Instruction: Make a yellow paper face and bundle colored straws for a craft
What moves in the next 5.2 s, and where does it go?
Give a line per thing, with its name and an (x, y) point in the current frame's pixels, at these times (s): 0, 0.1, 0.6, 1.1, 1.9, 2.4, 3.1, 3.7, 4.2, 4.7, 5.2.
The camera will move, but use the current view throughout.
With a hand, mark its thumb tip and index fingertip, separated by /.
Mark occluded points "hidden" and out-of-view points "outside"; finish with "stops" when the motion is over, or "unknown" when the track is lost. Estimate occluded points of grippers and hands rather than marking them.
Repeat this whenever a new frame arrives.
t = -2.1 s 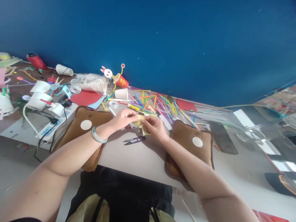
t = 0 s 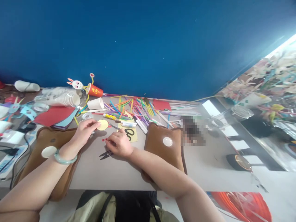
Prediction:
yellow paper circle: (103, 125) (102, 125) (96, 120) (97, 120) (98, 123) (98, 123) (100, 125) (102, 136) (99, 137) (101, 130) (99, 128)
white glue tube: (129, 124) (129, 124) (129, 124) (129, 124) (129, 124) (129, 124) (129, 124) (129, 124) (129, 124) (129, 123) (120, 120)
small red paper dot: (106, 139) (106, 139) (106, 139) hidden hidden hidden (109, 130) hidden hidden hidden (99, 125)
left hand: (101, 123)/(98, 126) (101, 123)/(98, 126) (95, 118)/(93, 120) (96, 116)/(95, 118) (99, 121)/(99, 120) (99, 120)/(100, 120) (101, 122)/(100, 122) (106, 131)/(108, 134) (106, 130)/(106, 134) (105, 125)/(105, 129) (102, 124)/(102, 127)
right hand: (107, 141)/(109, 144) (107, 142)/(109, 144) (113, 134)/(113, 135) (109, 138)/(108, 139) (109, 136)/(109, 138) (109, 136)/(109, 137) (108, 133)/(111, 129) (112, 134)/(107, 131) (109, 136)/(104, 136) (128, 123)/(128, 124) (120, 116)/(120, 117)

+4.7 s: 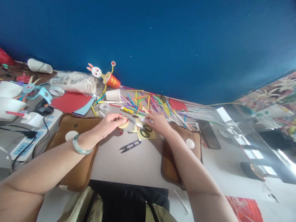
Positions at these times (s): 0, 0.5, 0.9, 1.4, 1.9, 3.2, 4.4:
yellow paper circle: (123, 123) (124, 121) (122, 125) (121, 121) (124, 120) (122, 122) (125, 132)
white glue tube: (148, 120) (145, 115) (135, 121) (138, 115) (143, 115) (123, 137) (128, 125)
left hand: (130, 119)/(126, 123) (129, 117)/(126, 120) (126, 118)/(119, 126) (122, 115)/(117, 123) (128, 115)/(126, 119) (124, 116)/(118, 125) (128, 126)/(120, 135)
right hand: (146, 119)/(146, 120) (147, 111)/(143, 112) (139, 118)/(137, 119) (142, 113)/(139, 115) (151, 108)/(145, 113) (128, 136)/(120, 128) (126, 140)/(120, 136)

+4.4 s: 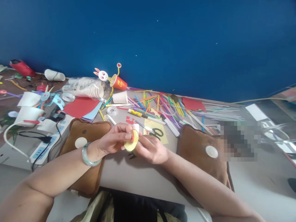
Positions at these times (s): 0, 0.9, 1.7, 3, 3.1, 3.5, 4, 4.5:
yellow paper circle: (131, 141) (134, 129) (141, 133) (131, 133) (131, 133) (133, 136) (134, 135) (134, 133)
white glue tube: (136, 130) (158, 134) (156, 130) (153, 151) (153, 151) (153, 145) (155, 138) (154, 123)
small red paper dot: hidden (137, 126) hidden (136, 131) (136, 131) (138, 134) hidden hidden
left hand: (134, 134)/(126, 144) (137, 125)/(137, 131) (137, 135)/(140, 134) (135, 129)/(134, 134) (135, 129)/(134, 134) (138, 131)/(135, 137) (138, 130)/(138, 136) (138, 132)/(137, 134)
right hand: (134, 147)/(127, 143) (153, 135)/(155, 128) (145, 136)/(148, 130) (143, 150)/(142, 160) (143, 150)/(142, 159) (143, 141)/(141, 149) (144, 137)/(145, 137) (140, 132)/(151, 121)

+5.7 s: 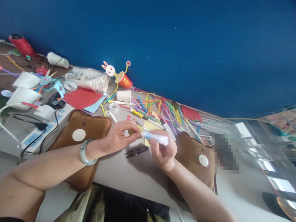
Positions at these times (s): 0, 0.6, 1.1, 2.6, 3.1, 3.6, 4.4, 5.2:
yellow paper circle: (136, 131) (136, 131) (136, 133) (135, 130) (136, 130) (136, 130) (136, 138) (140, 133)
white glue tube: (155, 138) (159, 138) (156, 139) (157, 140) (157, 139) (169, 133) (155, 146) (163, 126)
left hand: (142, 135)/(141, 136) (143, 131)/(141, 134) (143, 134)/(141, 137) (141, 130)/(141, 134) (141, 131)/(141, 133) (141, 128)/(139, 132) (144, 132)/(140, 137) (139, 130)/(141, 116)
right hand: (151, 136)/(150, 132) (155, 137)/(155, 133) (152, 136)/(151, 134) (153, 138)/(152, 134) (155, 137)/(153, 133) (156, 137)/(161, 130) (147, 144)/(144, 149) (147, 133)/(160, 126)

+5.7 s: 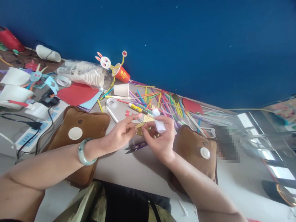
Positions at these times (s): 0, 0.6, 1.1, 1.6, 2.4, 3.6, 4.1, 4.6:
yellow paper circle: (141, 129) (141, 131) (139, 129) (140, 131) (141, 129) (136, 120) (131, 111) (131, 112)
white glue tube: (159, 121) (158, 121) (163, 116) (156, 118) (155, 118) (158, 115) (140, 120) (141, 125)
small red paper dot: hidden hidden (137, 125) (137, 126) (138, 126) (133, 117) (129, 109) (130, 109)
left hand: (139, 127)/(143, 115) (139, 129)/(144, 118) (137, 124)/(140, 115) (138, 128)/(140, 118) (140, 125)/(138, 127) (137, 116)/(133, 118) (131, 108)/(128, 109) (132, 108)/(129, 111)
right hand: (144, 128)/(154, 120) (143, 128)/(153, 120) (145, 127)/(158, 115) (141, 128)/(153, 117) (142, 127)/(151, 116) (146, 120)/(155, 112) (136, 129)/(135, 125) (141, 130)/(138, 123)

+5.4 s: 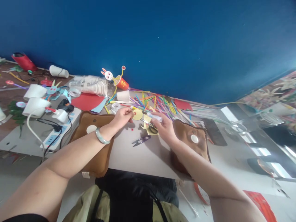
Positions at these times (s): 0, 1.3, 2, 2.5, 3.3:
yellow paper circle: (137, 114) (135, 112) (135, 113) (140, 123) (137, 116)
white glue tube: (155, 117) (144, 133) (146, 134) (147, 131) (148, 129)
small red paper dot: hidden (132, 110) (132, 111) (138, 120) (135, 113)
left hand: (135, 113)/(133, 115) (134, 110)/(131, 112) (134, 110)/(131, 112) (140, 119)/(136, 121) (135, 113)/(132, 116)
right hand: (152, 118)/(149, 114) (144, 141)/(139, 135) (145, 144)/(142, 137) (148, 141)/(143, 134) (148, 138)/(143, 130)

